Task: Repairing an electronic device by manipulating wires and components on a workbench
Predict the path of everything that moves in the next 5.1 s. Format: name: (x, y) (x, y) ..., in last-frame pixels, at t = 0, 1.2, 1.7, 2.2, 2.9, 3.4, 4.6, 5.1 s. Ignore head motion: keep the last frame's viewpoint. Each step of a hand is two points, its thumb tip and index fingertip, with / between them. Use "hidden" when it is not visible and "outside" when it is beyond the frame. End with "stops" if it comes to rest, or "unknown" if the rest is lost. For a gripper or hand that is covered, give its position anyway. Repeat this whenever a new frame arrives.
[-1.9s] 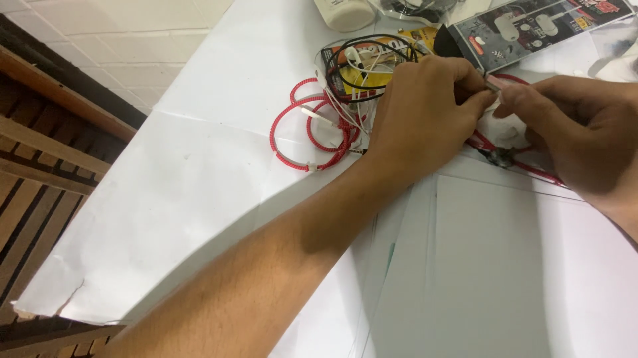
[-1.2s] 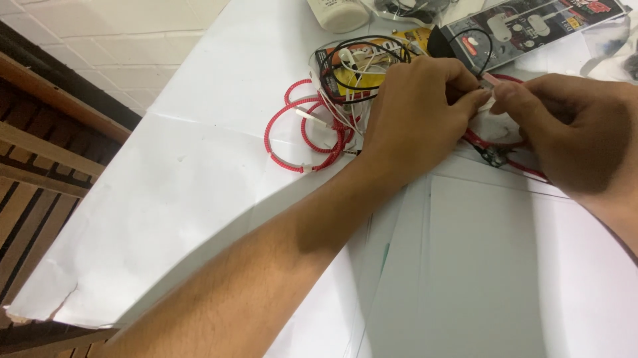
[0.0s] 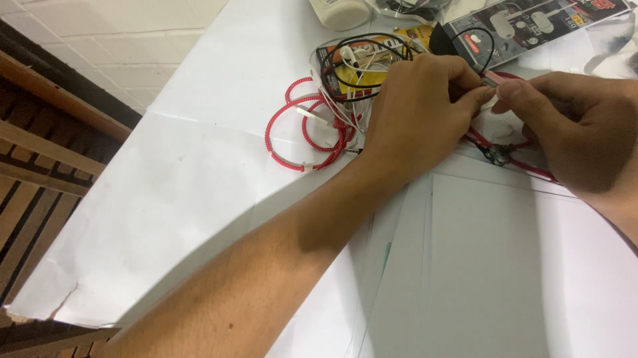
pink craft knife: (495, 79) (493, 79) (496, 76) (495, 77) (498, 77) (497, 77) (508, 83) (501, 75)
left hand: (491, 92)/(483, 102) (488, 92)/(484, 102) (493, 91)/(490, 99) (493, 91)/(486, 100) (497, 87)/(485, 100) (495, 87)/(485, 100) (513, 87)/(467, 100) (502, 92)/(480, 49)

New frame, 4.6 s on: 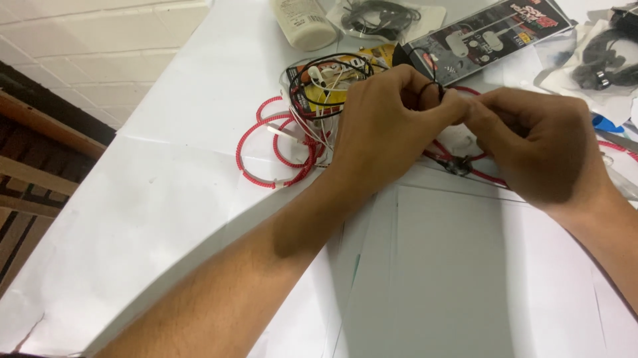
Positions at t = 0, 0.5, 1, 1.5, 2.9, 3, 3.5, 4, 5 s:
pink craft knife: (463, 98) (455, 92) (460, 88) (478, 76) (465, 89) (460, 93) (479, 79) (482, 77) (449, 104)
black wired earphones: (439, 93) (443, 96) (445, 93) (451, 89) (448, 92) (447, 95) (450, 122) (450, 124) (431, 99)
left hand: (464, 104)/(425, 116) (457, 108)/(434, 68) (453, 110)/(441, 81) (467, 99)/(462, 58) (447, 105)/(443, 88) (453, 102)/(451, 88) (470, 132)/(456, 120) (456, 127)/(448, 124) (441, 112)/(424, 79)
right hand: (467, 105)/(462, 124) (467, 100)/(457, 114) (470, 95)/(460, 108) (493, 84)/(476, 106) (476, 101)/(465, 114) (470, 104)/(461, 118) (495, 88)/(476, 114) (498, 88)/(478, 113) (458, 111)/(458, 137)

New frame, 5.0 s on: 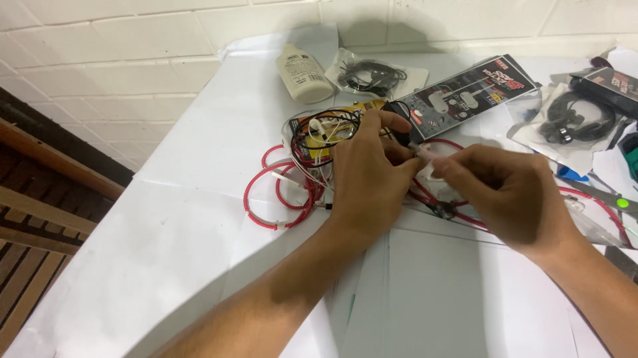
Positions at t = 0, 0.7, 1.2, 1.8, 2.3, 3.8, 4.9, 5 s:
pink craft knife: (429, 155) (436, 149) (444, 147) (440, 148) (444, 144) (452, 153) (453, 139) (449, 142)
black wired earphones: (413, 150) (423, 152) (427, 153) (429, 153) (429, 152) (425, 147) (430, 154) (430, 153)
left hand: (422, 161)/(405, 134) (426, 169)/(412, 138) (431, 168)/(413, 140) (436, 168)/(417, 141) (433, 168)/(415, 142) (429, 163)/(412, 138) (432, 170)/(425, 136) (431, 168)/(424, 136)
right hand: (436, 162)/(438, 184) (443, 159)/(442, 176) (457, 152)/(447, 180) (447, 156)/(447, 177) (451, 154)/(444, 166) (447, 157)/(447, 157) (460, 149)/(444, 141) (456, 151)/(443, 150)

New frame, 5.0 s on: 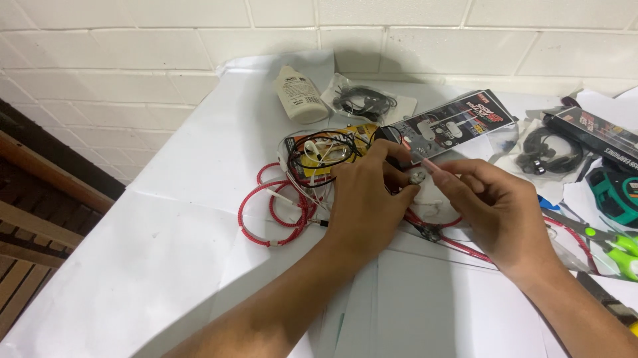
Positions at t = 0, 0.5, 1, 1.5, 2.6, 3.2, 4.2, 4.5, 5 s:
pink craft knife: (434, 168) (435, 167) (435, 167) (481, 164) (453, 180) (430, 168) (425, 170) (427, 168) (430, 164)
black wired earphones: (417, 177) (419, 176) (417, 177) (410, 182) (412, 182) (409, 168) (409, 166) (415, 166) (415, 159)
left hand: (417, 191)/(412, 161) (423, 188)/(430, 166) (426, 181)/(435, 167) (423, 189)/(429, 178) (426, 184)/(437, 175) (417, 171)/(415, 173) (409, 172)/(412, 175) (416, 172)/(416, 177) (416, 159)/(413, 163)
right hand: (440, 177)/(428, 175) (441, 175)/(432, 182) (441, 175)/(434, 183) (459, 163)/(451, 179) (440, 193)/(433, 173) (441, 176)/(425, 181) (437, 183)/(427, 202) (439, 178)/(428, 199) (444, 176)/(430, 193)

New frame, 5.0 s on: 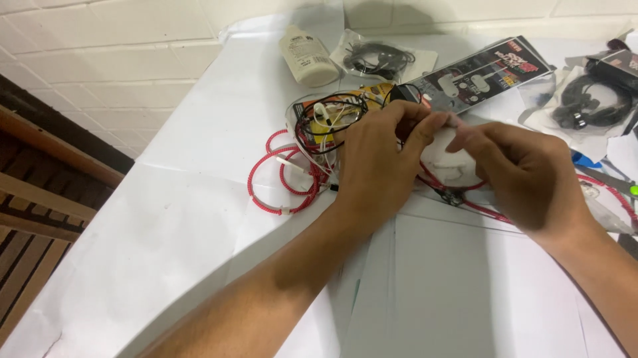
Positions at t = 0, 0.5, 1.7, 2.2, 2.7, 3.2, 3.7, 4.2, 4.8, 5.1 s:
pink craft knife: (456, 121) (461, 119) (465, 125) (467, 129) (464, 135) (453, 139) (450, 135) (446, 135) (455, 133) (455, 133)
black wired earphones: (439, 115) (451, 126) (444, 119) (440, 123) (436, 127) (430, 127) (430, 123) (434, 116) (443, 120) (442, 122)
left hand: (440, 115)/(436, 121) (442, 123)/(448, 132) (436, 118)/(438, 130) (427, 136)/(433, 117) (431, 142)/(432, 123) (436, 137)/(423, 106) (434, 137)/(424, 96) (430, 124)/(433, 89) (433, 125)/(435, 90) (432, 127)/(436, 95)
right hand: (471, 134)/(455, 155) (477, 130)/(452, 150) (474, 133)/(452, 150) (474, 135)/(449, 126) (469, 146)/(451, 136) (459, 148)/(441, 137) (457, 145)/(441, 141) (456, 147)/(435, 142) (460, 147)/(445, 129) (457, 145)/(442, 135)

